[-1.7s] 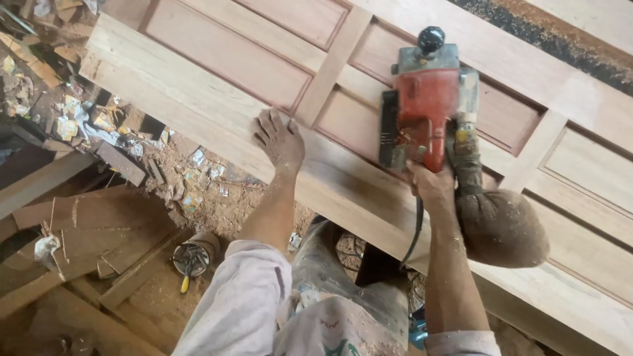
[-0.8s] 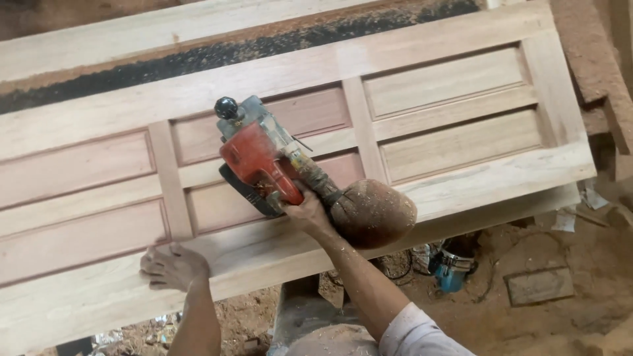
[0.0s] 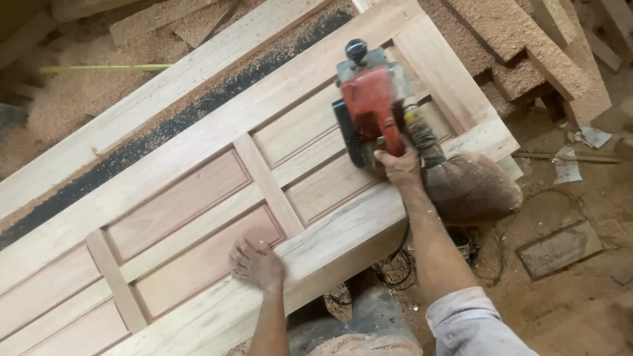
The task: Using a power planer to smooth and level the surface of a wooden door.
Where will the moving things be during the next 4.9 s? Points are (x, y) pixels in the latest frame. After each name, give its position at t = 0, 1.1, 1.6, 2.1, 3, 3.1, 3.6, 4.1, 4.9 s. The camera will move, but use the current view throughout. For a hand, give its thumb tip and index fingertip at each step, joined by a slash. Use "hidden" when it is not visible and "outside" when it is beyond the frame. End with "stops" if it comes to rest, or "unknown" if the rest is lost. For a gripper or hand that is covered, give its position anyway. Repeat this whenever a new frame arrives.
red power sander/planer with dust bag: (374, 104) (331, 129) (257, 189) (352, 110) (471, 46) (451, 24) outside (438, 18) (508, 106)
left hand: (259, 243)/(239, 239) (262, 241)/(240, 237) (252, 204)/(225, 198) (293, 150)/(276, 135) (261, 144)/(233, 150) (261, 143)/(233, 148) (260, 136)/(231, 146) (263, 137)/(233, 147) (263, 144)/(233, 148)
right hand: (377, 151)/(386, 135) (337, 178)/(347, 160) (277, 231)/(278, 212) (360, 156)/(367, 143) (438, 88)/(457, 85) (416, 70)/(434, 66) (379, 23)/(402, 10) (409, 64)/(432, 56) (463, 136)/(481, 141)

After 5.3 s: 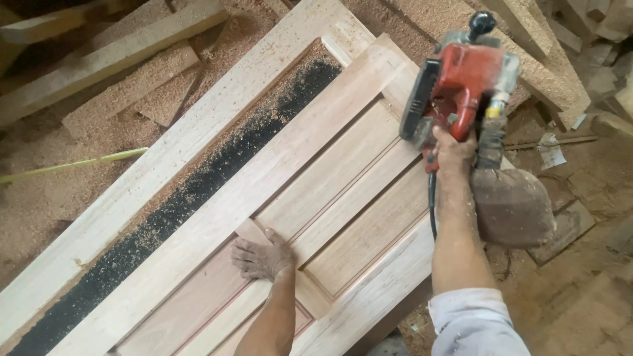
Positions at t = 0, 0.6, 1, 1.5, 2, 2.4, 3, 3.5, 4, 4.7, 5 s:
red power sander/planer with dust bag: (466, 83) (392, 33) (410, 49) (526, 119) (518, 166) (446, 97) (393, 63) (491, 148) (518, 168) (418, 57) (361, 82)
right hand: (435, 128)/(451, 124) (376, 87)/(390, 75) (396, 103)/(409, 90) (487, 158)/(499, 156) (472, 203)/(486, 202) (416, 142)/(432, 134) (377, 116)/(395, 101) (458, 191)/(471, 188) (480, 208)/(488, 205) (409, 106)/(422, 97) (359, 137)/(370, 119)

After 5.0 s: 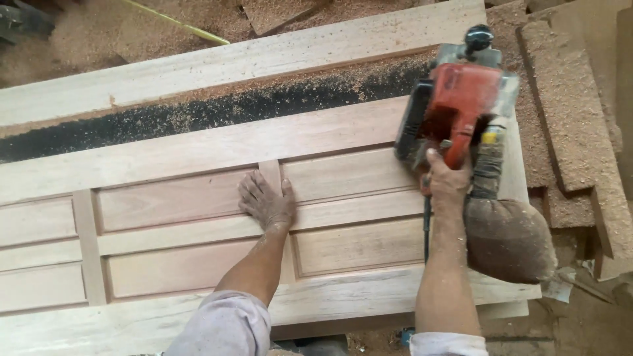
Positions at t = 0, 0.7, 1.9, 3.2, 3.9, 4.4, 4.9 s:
red power sander/planer with dust bag: (463, 104) (318, 122) (525, 71) (389, 111) (560, 112) (453, 129) (257, 149)
left hand: (288, 183)/(256, 173) (288, 183)/(258, 174) (288, 184)/(256, 175) (273, 187)/(257, 173) (276, 189)/(255, 175) (274, 191)/(253, 178) (177, 245)/(182, 227)
right hand: (424, 152)/(445, 142) (319, 175)/(329, 161) (489, 120)/(505, 111) (381, 164)/(393, 153) (522, 153)/(548, 144) (436, 167)/(452, 156) (268, 180)/(273, 176)

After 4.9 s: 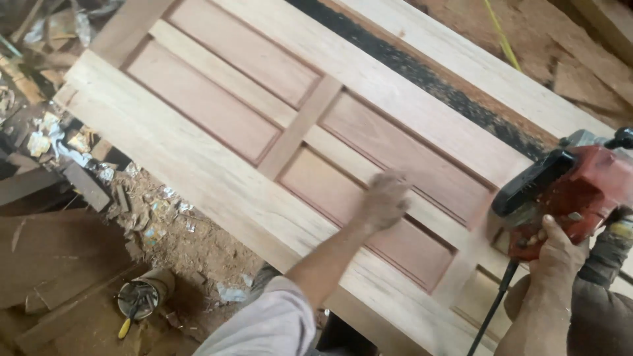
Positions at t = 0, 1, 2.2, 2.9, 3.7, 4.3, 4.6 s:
red power sander/planer with dust bag: (576, 190) outside (359, 68) (280, 9) outside outside outside
left hand: (409, 196)/(414, 183) (142, 84)/(131, 83) (149, 89)/(130, 79) (143, 85)/(119, 72) (105, 34)/(95, 29) (109, 36)/(89, 22) (108, 37)/(88, 23)
right hand: (546, 217)/(561, 220) (256, 26)/(274, 32) (342, 91)/(353, 93) (268, 42)/(280, 40) outside (192, 3)/(203, 4) (237, 23)/(245, 29)

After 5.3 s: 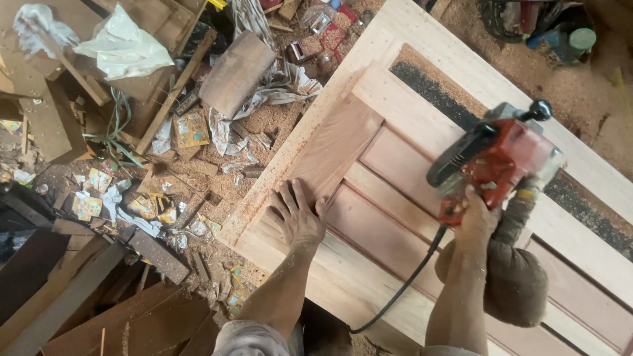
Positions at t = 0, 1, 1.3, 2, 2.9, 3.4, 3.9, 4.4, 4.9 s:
red power sander/planer with dust bag: (504, 160) (408, 92) (489, 143) (511, 155) (394, 66) (527, 152) (613, 245) (564, 232) (475, 140)
left hand: (322, 200)/(294, 182) (327, 200)/(299, 182) (324, 200)/(296, 182) (322, 198)/(295, 179) (339, 192)/(299, 175) (342, 194)/(308, 178) (346, 199)/(312, 180) (330, 202)/(303, 183) (323, 201)/(296, 182)
right hand: (471, 185)/(483, 191) (379, 137)/(390, 135) (457, 179)/(465, 183) (480, 174)/(498, 175) (374, 115)/(377, 112) (487, 185)/(499, 181) (582, 262)/(604, 271) (551, 244)/(561, 245) (458, 177)/(468, 172)

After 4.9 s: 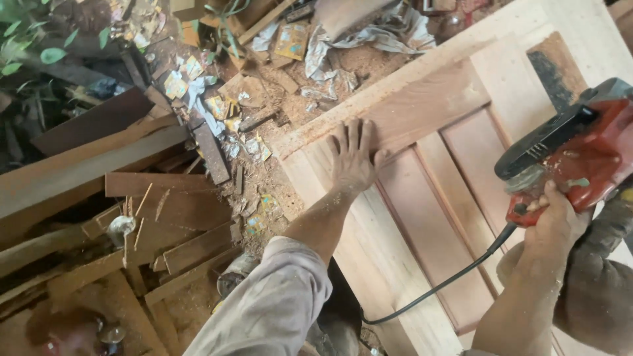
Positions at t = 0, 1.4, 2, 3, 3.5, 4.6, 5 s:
red power sander/planer with dust bag: (591, 153) (380, 129) (505, 40) (373, 118) (356, 121) (488, 58) (378, 114)
left hand: (385, 147)/(368, 119) (316, 177)/(310, 165) (320, 168)/(311, 160) (309, 183)/(293, 165) (338, 182)/(318, 153) (342, 161)/(321, 145) (325, 171)/(305, 148)
right hand: (545, 187)/(560, 186) (366, 183)/(381, 182) (475, 96)/(482, 99) (366, 174)/(378, 175) (357, 176)/(370, 169) (463, 113)/(470, 120) (374, 174)/(384, 180)

